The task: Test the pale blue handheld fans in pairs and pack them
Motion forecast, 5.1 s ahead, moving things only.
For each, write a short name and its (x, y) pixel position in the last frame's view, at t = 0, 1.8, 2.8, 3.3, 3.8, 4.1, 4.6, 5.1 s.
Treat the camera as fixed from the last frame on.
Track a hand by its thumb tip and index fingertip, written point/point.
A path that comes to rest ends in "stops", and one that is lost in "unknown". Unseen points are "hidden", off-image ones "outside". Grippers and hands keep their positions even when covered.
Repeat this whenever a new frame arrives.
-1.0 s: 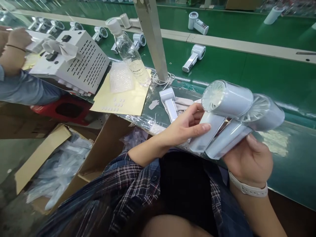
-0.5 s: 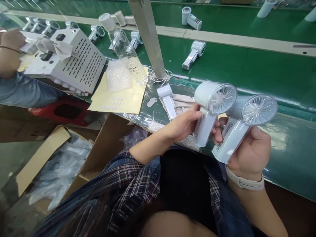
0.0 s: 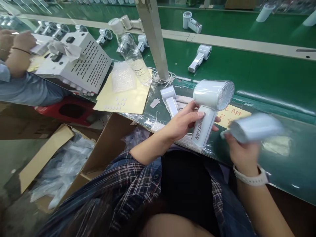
pale blue handheld fan: (209, 109) (233, 127) (219, 118) (133, 100) (255, 126) (314, 133) (312, 134) (312, 134)
pale blue handheld fan: (253, 128) (276, 148) (254, 125) hidden hidden hidden hidden hidden
pale blue handheld fan: (200, 58) (200, 58) (200, 58) (200, 58) (200, 58) (200, 58) (227, 51) (182, 93)
left hand: (207, 111)/(208, 107) (226, 139)/(228, 125) (216, 137)/(213, 122) (184, 78)/(181, 26) (250, 157)/(241, 102) (187, 94)/(182, 88) (169, 96)/(162, 86) (180, 90)/(197, 100)
right hand: (227, 134)/(234, 132) (229, 148)/(258, 124) (229, 142)/(247, 121) unknown

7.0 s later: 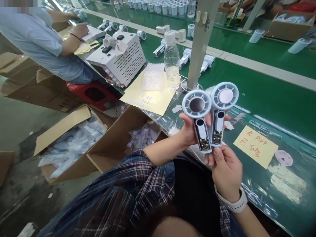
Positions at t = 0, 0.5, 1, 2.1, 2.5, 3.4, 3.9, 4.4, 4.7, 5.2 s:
pale blue handheld fan: (198, 118) (214, 121) (259, 129) (255, 133) (250, 130) (248, 131) (252, 133) (267, 143) (278, 151) (279, 145)
pale blue handheld fan: (221, 112) (231, 114) (299, 160) (285, 154) (272, 152) (270, 153) (271, 155) (287, 162) (300, 176) outside
white charging cable: (207, 165) (217, 167) (228, 160) (228, 160) (228, 160) (228, 160) (228, 160) hidden hidden hidden
left hand: (179, 114)/(204, 126) (189, 113)/(216, 120) (224, 119)/(224, 124) (238, 157)/(233, 135) (238, 146)/(229, 131) (238, 145)/(229, 131) (244, 150)/(229, 130) (244, 140)/(230, 134) (256, 144)/(236, 138) (278, 151)/(261, 150)
right hand: (215, 146)/(210, 156) (226, 152)/(220, 161) (244, 156)/(255, 143) (257, 164)/(249, 153) (255, 159)/(246, 152) (255, 158)/(247, 152) (282, 159)/(248, 148) (292, 173)/(258, 153) (313, 189)/(266, 161) (315, 165)/(276, 161)

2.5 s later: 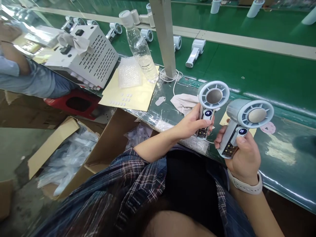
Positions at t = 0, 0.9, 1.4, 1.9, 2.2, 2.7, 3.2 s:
pale blue handheld fan: (210, 107) (211, 108) (214, 109) (221, 117) (228, 123) (230, 114) (266, 104)
pale blue handheld fan: (242, 125) (242, 125) (242, 128) (253, 132) (260, 142) (272, 131) outside
left hand: (216, 126)/(209, 114) (216, 125)/(209, 113) (221, 129)/(210, 112) (215, 118)/(208, 115) (222, 120)/(212, 118) (243, 122)/(235, 125) (263, 116)/(242, 106)
right hand: (234, 135)/(227, 130) (235, 134)/(229, 130) (257, 129)/(229, 126) (264, 141)/(236, 129) (281, 151)/(242, 135) (284, 129)/(250, 133) outside

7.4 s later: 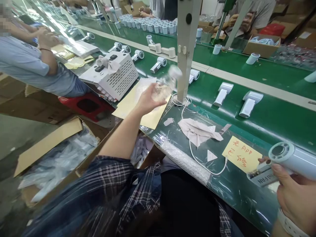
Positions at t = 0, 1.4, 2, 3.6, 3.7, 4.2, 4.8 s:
pale blue handheld fan: (281, 163) (204, 133) (209, 139) hidden hidden (296, 176) (296, 176)
pale blue handheld fan: (250, 103) (250, 103) (250, 103) (250, 103) (250, 103) (253, 98) hidden
pale blue handheld fan: (223, 93) (223, 93) (223, 93) (223, 93) (223, 93) (238, 100) (216, 142)
clear plastic bottle: (165, 86) (159, 83) stops
white wiping cloth: (198, 131) (211, 140) (216, 141) (191, 123) stops
white charging cable: (207, 169) (207, 169) (207, 169) (207, 169) (207, 169) (207, 169) (207, 176)
left hand: (171, 102)/(162, 86) (210, 151)/(199, 124) (216, 156)/(203, 130) unknown
right hand: (262, 158)/(279, 157) (217, 139)/(222, 139) (217, 136)/(209, 128) (293, 145)/(307, 143) (277, 121)/(285, 126) (236, 112)/(240, 117) (217, 155)/(221, 160)

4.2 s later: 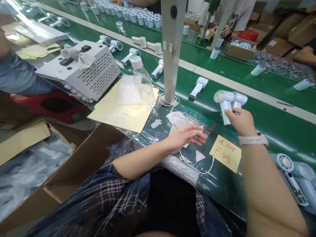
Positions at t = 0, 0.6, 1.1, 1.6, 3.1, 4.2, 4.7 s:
pale blue handheld fan: (238, 103) (212, 133) (208, 131) (204, 126) (189, 120) (217, 124) (219, 125)
pale blue handheld fan: (225, 105) (204, 153) (192, 146) (184, 143) (165, 139) (173, 157) (172, 160)
white charging cable: (197, 170) (195, 177) (188, 177) (184, 182) stops
small dark flat tool: hidden hidden hidden hidden (212, 124) (202, 163) (200, 164)
left hand: (205, 131)/(204, 131) (195, 132)/(210, 132) (179, 124)/(204, 138) (176, 124)/(194, 139) (163, 127)/(187, 130) (174, 143)/(206, 145) (175, 141)/(203, 148)
right hand: (221, 112)/(225, 117) (205, 156)/(209, 160) (190, 167)/(191, 175) (192, 162)/(189, 169) (214, 126)/(216, 126) (198, 159)/(198, 159) (196, 160)/(195, 162)

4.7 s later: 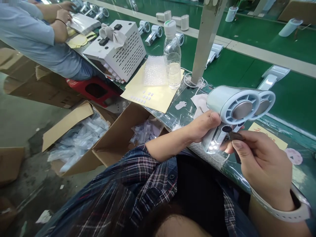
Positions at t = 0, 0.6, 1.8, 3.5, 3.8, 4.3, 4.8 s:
pale blue handheld fan: (258, 109) (228, 100) (208, 109) (298, 36) stops
pale blue handheld fan: (228, 115) (210, 105) (185, 103) (226, 105) (219, 104) (225, 109) (224, 103)
pale blue handheld fan: (273, 77) (273, 77) (273, 77) (273, 77) (273, 77) (302, 82) hidden
white charging cable: (217, 159) (217, 159) (217, 159) (217, 159) (217, 159) (217, 159) (224, 163)
small dark flat tool: (236, 143) (227, 127) hidden hidden hidden hidden hidden
left hand: (214, 112)/(238, 129) (198, 101)/(213, 119) (173, 93)/(191, 108) (223, 104)/(212, 111) (224, 102)/(211, 104) (225, 104)/(228, 106) (218, 96)/(231, 107)
right hand: (232, 138)/(229, 142) (238, 119)/(233, 122) unknown

